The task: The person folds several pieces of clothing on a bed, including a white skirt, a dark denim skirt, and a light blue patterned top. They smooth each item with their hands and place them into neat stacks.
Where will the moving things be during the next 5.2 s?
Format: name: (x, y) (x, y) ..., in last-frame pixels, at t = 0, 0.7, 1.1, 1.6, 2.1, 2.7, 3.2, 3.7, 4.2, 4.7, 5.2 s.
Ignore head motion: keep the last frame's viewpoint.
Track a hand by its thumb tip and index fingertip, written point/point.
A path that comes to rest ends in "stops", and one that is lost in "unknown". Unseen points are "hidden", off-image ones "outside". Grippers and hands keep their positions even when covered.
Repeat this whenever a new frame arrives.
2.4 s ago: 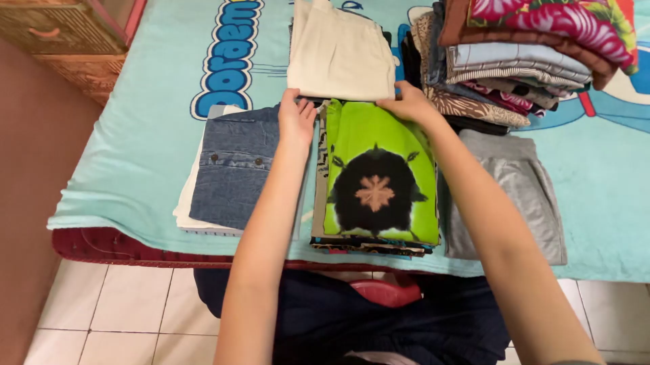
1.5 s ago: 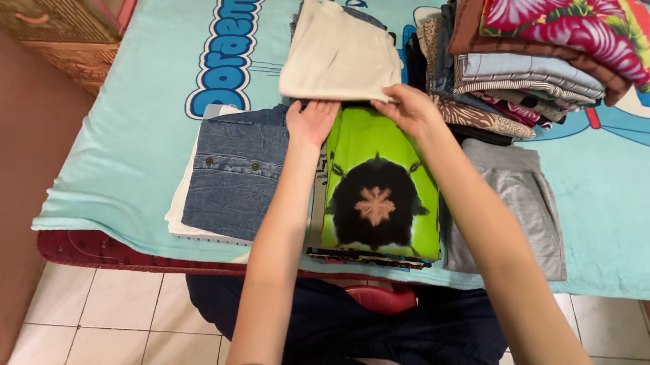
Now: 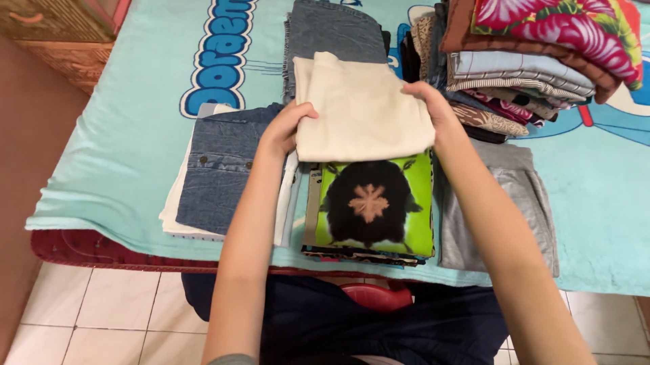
folded cream-white skirt: (364, 108) (388, 201) (504, 264) (608, 262) (561, 238) (573, 232) (582, 240) stops
left hand: (326, 113)/(321, 93) (328, 186)/(320, 143) (403, 205)/(393, 143) (486, 223)/(484, 162) (462, 226)/(453, 165) (469, 232)/(464, 156) (495, 198)/(497, 160) (494, 195)/(497, 162) (504, 202)/(501, 165) stops
right hand: (396, 90)/(392, 90) (422, 165)/(424, 126) (510, 198)/(514, 152) (595, 229)/(605, 191) (551, 217)/(566, 186) (551, 213)/(576, 180) (499, 196)/(503, 164) (508, 189)/(534, 162) (518, 186)/(544, 160) (516, 201)/(544, 179) (515, 209)/(548, 190)

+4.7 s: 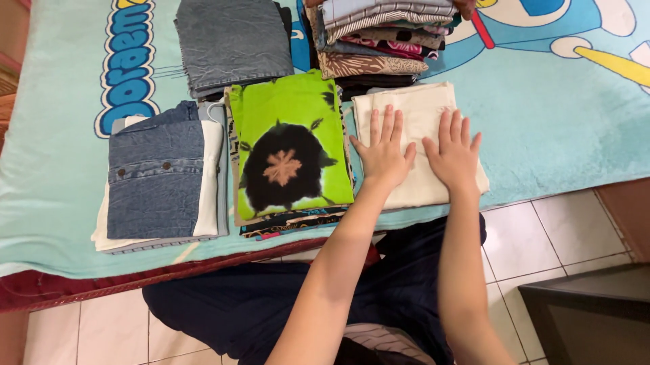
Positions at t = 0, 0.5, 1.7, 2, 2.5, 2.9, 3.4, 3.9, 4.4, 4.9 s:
left hand: (413, 144)/(400, 113) (414, 147)/(399, 114) (422, 148)/(400, 116) (421, 145)/(398, 113) (409, 126)/(406, 100) (410, 127)/(400, 98) (410, 129)/(394, 99) (423, 155)/(413, 127) (428, 200)/(418, 166) (419, 195)/(409, 162)
right hand: (424, 139)/(445, 113) (423, 146)/(450, 122) (432, 147)/(455, 123) (443, 131)/(469, 113) (409, 120)/(406, 96) (412, 118)/(430, 89) (415, 133)/(441, 104) (424, 154)/(431, 121) (423, 178)/(429, 149) (439, 170)/(452, 143)

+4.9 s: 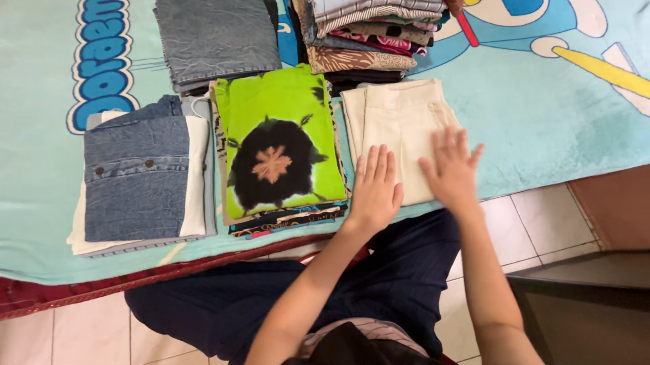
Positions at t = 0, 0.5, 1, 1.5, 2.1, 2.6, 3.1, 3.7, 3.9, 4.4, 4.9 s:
left hand: (403, 184)/(393, 152) (405, 196)/(391, 160) (402, 130)/(392, 102) (399, 131)/(376, 102) (401, 134)/(379, 103) (413, 192)/(408, 159) (396, 208)/(396, 177) (392, 206)/(392, 178) (391, 207)/(390, 178) (408, 193)/(400, 156) (408, 190)/(390, 155)
right hand: (421, 160)/(434, 134) (437, 158)/(444, 130) (398, 113)/(392, 91) (409, 117)/(425, 89) (423, 136)/(439, 108) (415, 180)/(414, 152) (443, 181)/(441, 152) (465, 166)/(458, 143) (465, 165)/(461, 143) (463, 157)/(463, 139) (419, 172)/(428, 140)

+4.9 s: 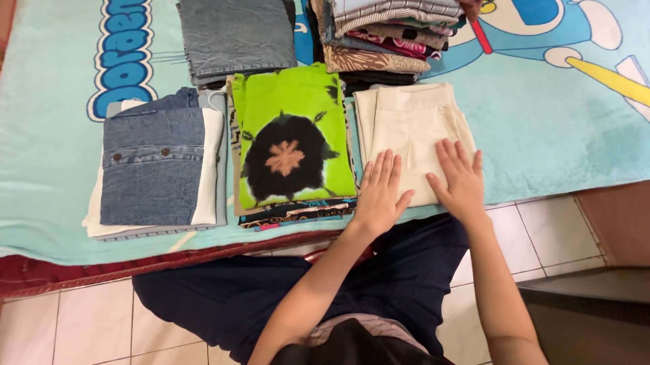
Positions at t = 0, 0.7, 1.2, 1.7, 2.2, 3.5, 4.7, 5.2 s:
folded gray-blue denim skirt: (239, 31) (239, 31) (239, 31) (239, 31) (239, 31) (243, 24) (257, 78) (258, 90)
left hand: (415, 192)/(399, 157) (349, 211)/(369, 189) (208, 63)/(204, 42) (214, 72)/(208, 58) (214, 73)/(202, 63) (292, 96)/(287, 83) (194, 77)/(196, 78) (199, 87)/(204, 92)
right hand: (427, 175)/(437, 144) (389, 124)/(385, 110) (260, 29)/(260, 31) (284, 65)/(296, 45) (288, 38)/(301, 49) (294, 45)/(299, 29) (295, 91)/(301, 71) (289, 90)/(292, 70)

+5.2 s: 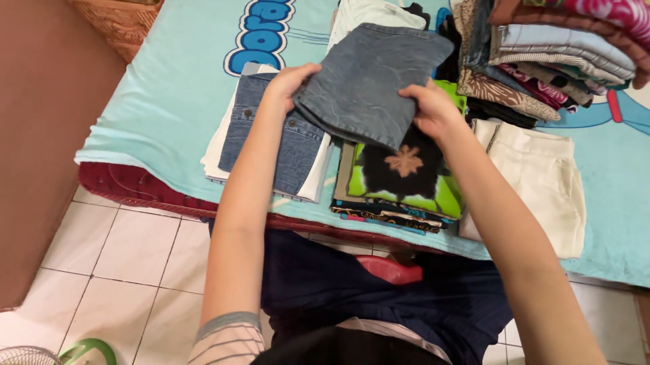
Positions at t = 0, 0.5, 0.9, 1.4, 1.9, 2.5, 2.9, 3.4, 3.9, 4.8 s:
folded gray-blue denim skirt: (372, 85) (357, 89) (304, 102) (285, 127) (283, 127) (274, 121) stops
left hand: (322, 67)/(322, 73) (324, 76)/(305, 65) (259, 90)/(265, 77) (240, 120)/(235, 105) (237, 121)/(232, 104) (271, 82)/(273, 58) (273, 89)/(270, 68) (274, 88)/(264, 66) (271, 89)/(260, 65) (263, 87)/(250, 65)
right hand: (400, 93)/(409, 76) (386, 101)/(400, 77) (336, 124)/(354, 87) (330, 143)/(340, 113) (329, 148)/(338, 114) (288, 109)/(286, 83) (284, 99)/(294, 72) (286, 86)/(310, 60) (258, 164)/(265, 120) (270, 200)/(265, 170)

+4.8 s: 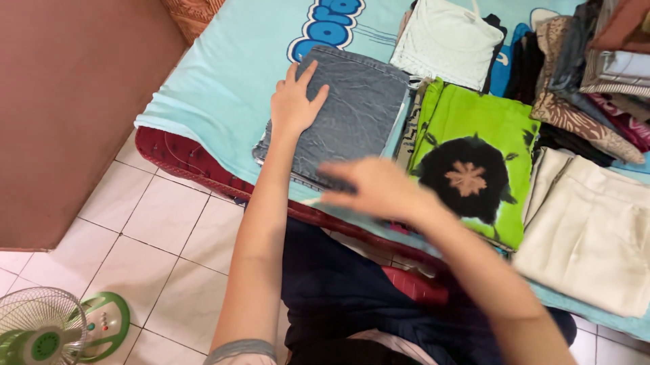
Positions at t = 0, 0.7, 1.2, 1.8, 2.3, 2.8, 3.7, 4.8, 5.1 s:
left hand: (325, 86)/(316, 62) (327, 87)/(316, 63) (326, 88)/(315, 64) (326, 91)/(316, 64) (363, 86)/(347, 60) (324, 86)/(313, 61) (321, 146)/(306, 115) (291, 103)/(279, 98) (291, 103)/(279, 97)
right hand: (320, 200)/(317, 169) (369, 102)/(381, 73) (358, 115)/(366, 81) (357, 116)/(383, 85) (357, 117)/(379, 83) (357, 117)/(378, 83) (354, 126)/(379, 84) (375, 115)/(399, 88) (376, 121)/(398, 90)

